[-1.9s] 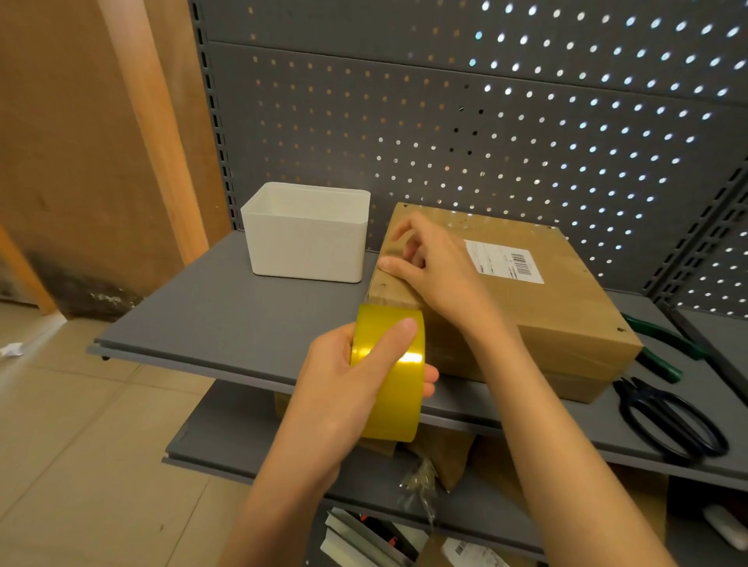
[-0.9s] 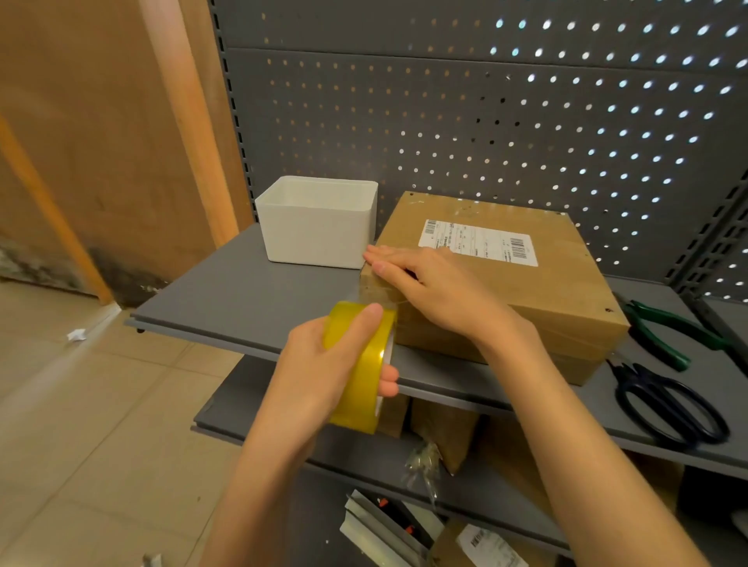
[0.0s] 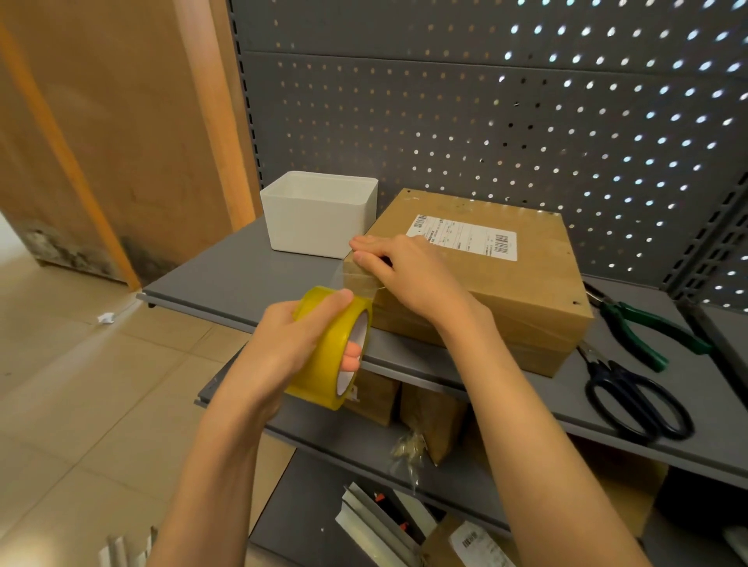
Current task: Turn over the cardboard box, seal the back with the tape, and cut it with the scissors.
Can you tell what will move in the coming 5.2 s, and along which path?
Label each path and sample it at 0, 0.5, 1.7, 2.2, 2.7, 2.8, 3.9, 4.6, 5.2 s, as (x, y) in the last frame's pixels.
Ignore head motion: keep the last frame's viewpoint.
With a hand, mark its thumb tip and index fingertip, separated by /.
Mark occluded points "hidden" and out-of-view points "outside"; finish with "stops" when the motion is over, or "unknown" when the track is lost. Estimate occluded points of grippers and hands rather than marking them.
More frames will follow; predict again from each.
yellow tape roll: (331, 348) (325, 367) (318, 364) (322, 366) (326, 368) (327, 368) (323, 362) stops
dark-handled scissors: (623, 386) (623, 386) (623, 386) (611, 378) (669, 331) (666, 296) (428, 349) (411, 339) (402, 345)
left hand: (348, 285)/(355, 319) (342, 299)/(343, 339) (347, 291)/(334, 285) (346, 283)/(333, 291) (352, 280)/(335, 282) (351, 281)/(330, 275) (345, 281)/(348, 289) (338, 276)/(344, 286) (332, 274)/(333, 291)
right hand: (355, 249)/(346, 239) (356, 249)/(346, 238) (565, 270)/(559, 258) (619, 378)/(639, 383) (670, 336)/(689, 337) (661, 306)/(678, 301) (401, 364)/(442, 354) (388, 345)/(420, 359) (379, 352)/(416, 367)

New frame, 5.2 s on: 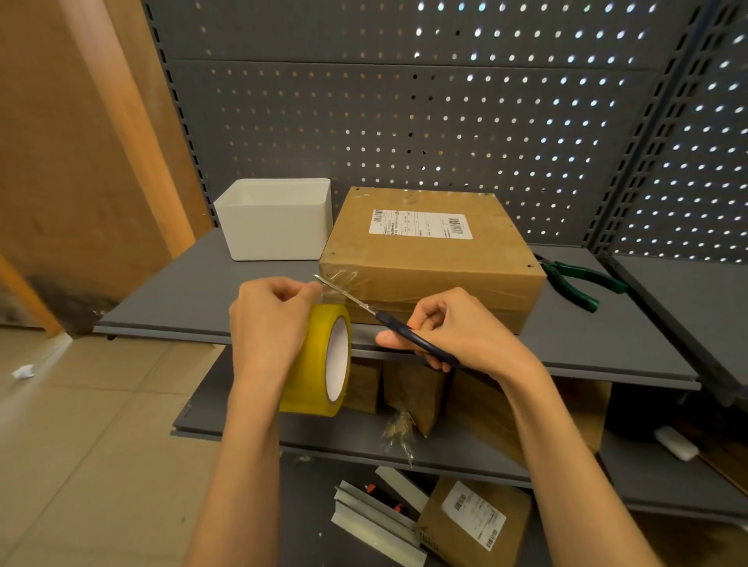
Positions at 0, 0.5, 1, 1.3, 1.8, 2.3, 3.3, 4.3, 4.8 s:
yellow tape roll: (316, 359) (314, 362) (308, 369) (277, 334) (257, 289) (255, 288) (253, 289) (251, 292) (244, 284)
dark-handled scissors: (395, 324) (396, 331) (392, 336) (390, 335) (387, 336) (375, 342) (365, 341) (570, 322) (576, 329)
left hand: (313, 272)/(317, 288) (302, 285)/(297, 288) (298, 297)/(285, 335) (280, 281)/(271, 317) (271, 290)/(264, 287) (276, 291)/(268, 293) (274, 291)/(267, 294) (294, 277)/(297, 269) (305, 257)/(322, 231)
right hand: (374, 334)/(407, 343) (377, 344)/(409, 349) (372, 347)/(403, 348) (373, 346)/(401, 347) (369, 347)/(397, 350) (349, 363)/(393, 356) (336, 362)/(386, 348) (560, 332)/(593, 332) (510, 259)/(508, 244)

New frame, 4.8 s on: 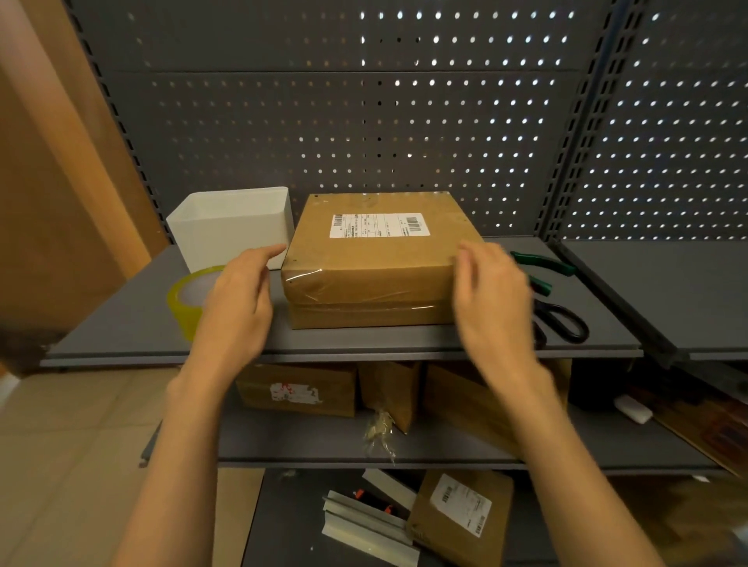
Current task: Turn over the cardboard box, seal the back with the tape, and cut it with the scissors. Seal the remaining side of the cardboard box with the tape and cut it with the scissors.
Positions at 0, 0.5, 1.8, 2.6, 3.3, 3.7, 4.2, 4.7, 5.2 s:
yellow tape roll: (203, 303) (203, 303) (203, 303) (203, 303) (213, 304) (212, 302) (225, 282) (413, 309) (500, 325)
left hand: (266, 267)/(281, 240) (275, 280)/(295, 241) (301, 282)/(303, 240) (300, 278)/(299, 242) (231, 325)/(229, 283) (229, 322)/(219, 301) (260, 264)/(252, 255) (425, 290)/(414, 281) (502, 307)/(484, 297)
right hand: (465, 253)/(462, 238) (298, 279)/(298, 241) (308, 266)/(309, 234) (307, 267)/(307, 246) (308, 275)/(299, 258) (307, 296)/(299, 278) (277, 230)/(273, 196) (411, 273)/(398, 260) (483, 282)/(470, 277)

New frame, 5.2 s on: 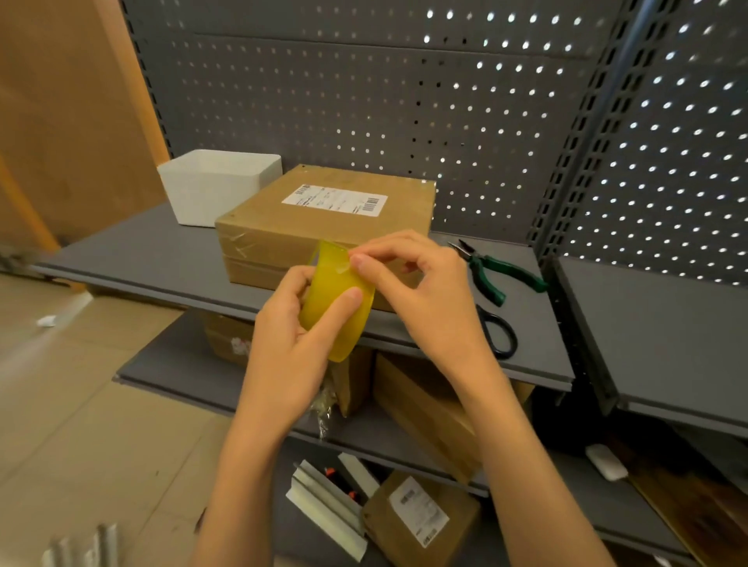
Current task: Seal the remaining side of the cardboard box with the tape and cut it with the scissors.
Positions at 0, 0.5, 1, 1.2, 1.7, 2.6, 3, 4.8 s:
yellow tape roll: (338, 300) (366, 313) (368, 325) (369, 324) (398, 308) (383, 269) (361, 245) (367, 201)
left hand: (360, 286)/(354, 275) (397, 303)/(391, 279) (399, 294)/(404, 294) (402, 295)/(401, 293) (437, 251)/(404, 287) (430, 224)/(394, 248) (446, 224)/(378, 222) (411, 223)/(393, 182)
right hand: (356, 259)/(346, 252) (390, 259)/(389, 265) (406, 252)/(404, 251) (407, 254)/(407, 256) (457, 213)/(453, 221) (451, 216)/(453, 225) (490, 204)/(491, 210) (435, 237)/(444, 213)

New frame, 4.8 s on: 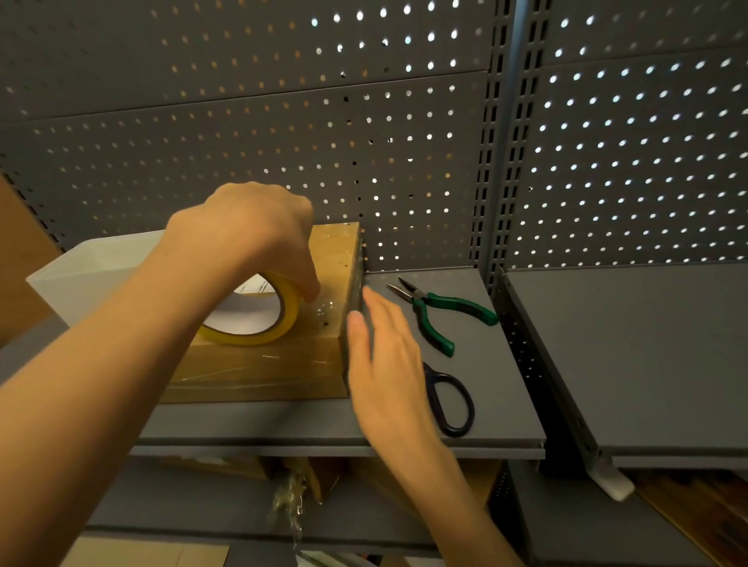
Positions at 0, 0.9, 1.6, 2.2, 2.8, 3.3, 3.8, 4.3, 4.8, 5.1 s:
yellow tape roll: (245, 299) (214, 288) (225, 290) (218, 275) (220, 274) (220, 273) (221, 272) stops
dark-handled scissors: (437, 385) (437, 385) (437, 385) (437, 385) (405, 382) (395, 355) (369, 393) (358, 427) (335, 427) (324, 405)
left hand: (319, 298)/(281, 261) (299, 284)/(277, 254) (317, 278)/(300, 269) (318, 293)/(302, 264) (317, 294)/(304, 269) (315, 293)/(301, 266) (313, 294)/(301, 270) (313, 293)/(303, 269) stops
right hand: (349, 310)/(359, 273) (295, 342)/(332, 278) (295, 342)/(331, 279) (296, 341)/(332, 277) (388, 383)/(427, 358) (381, 358)/(424, 354) (346, 384)/(405, 362) (330, 424)/(401, 392) (316, 416)/(383, 380) (304, 391)/(371, 343)

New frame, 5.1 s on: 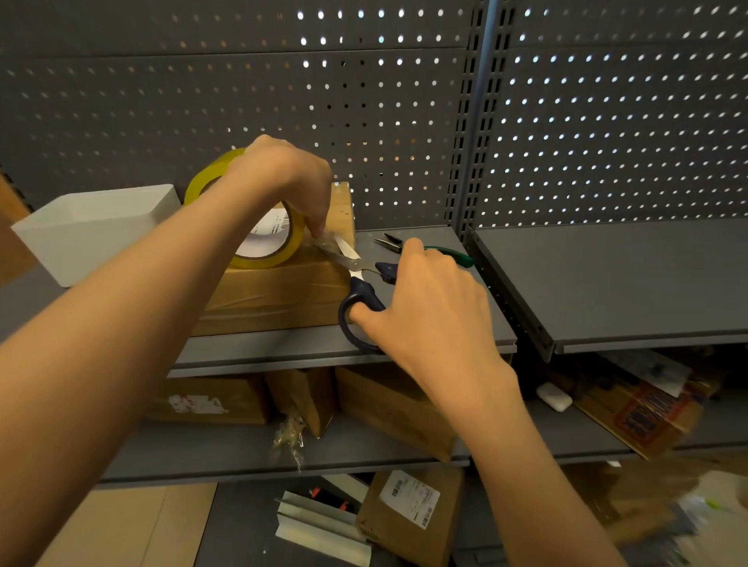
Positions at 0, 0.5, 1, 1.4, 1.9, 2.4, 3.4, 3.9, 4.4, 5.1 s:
yellow tape roll: (245, 210) (247, 209) (243, 214) (238, 215) (220, 218) (222, 218) (99, 182) (56, 297) (82, 310) (82, 310)
dark-handled scissors: (372, 288) (367, 283) (362, 279) (359, 278) (407, 259) (404, 298) (417, 295) stops
left hand: (327, 231)/(317, 212) (333, 230)/(324, 215) (323, 221)/(319, 216) (315, 217)/(308, 205) (282, 200)/(283, 204) (286, 208)/(277, 194) (106, 152)/(70, 190) (77, 291)/(47, 292) (94, 237)/(84, 206) (333, 278)/(354, 218)
right hand: (342, 294)/(391, 257) (352, 283)/(390, 275) (356, 283)/(383, 275) (339, 279)/(373, 277) (390, 266)/(425, 268) (405, 301)/(418, 291) (325, 203)/(317, 199) (267, 232)/(259, 229) (370, 199)/(354, 193) (331, 279)/(356, 244)

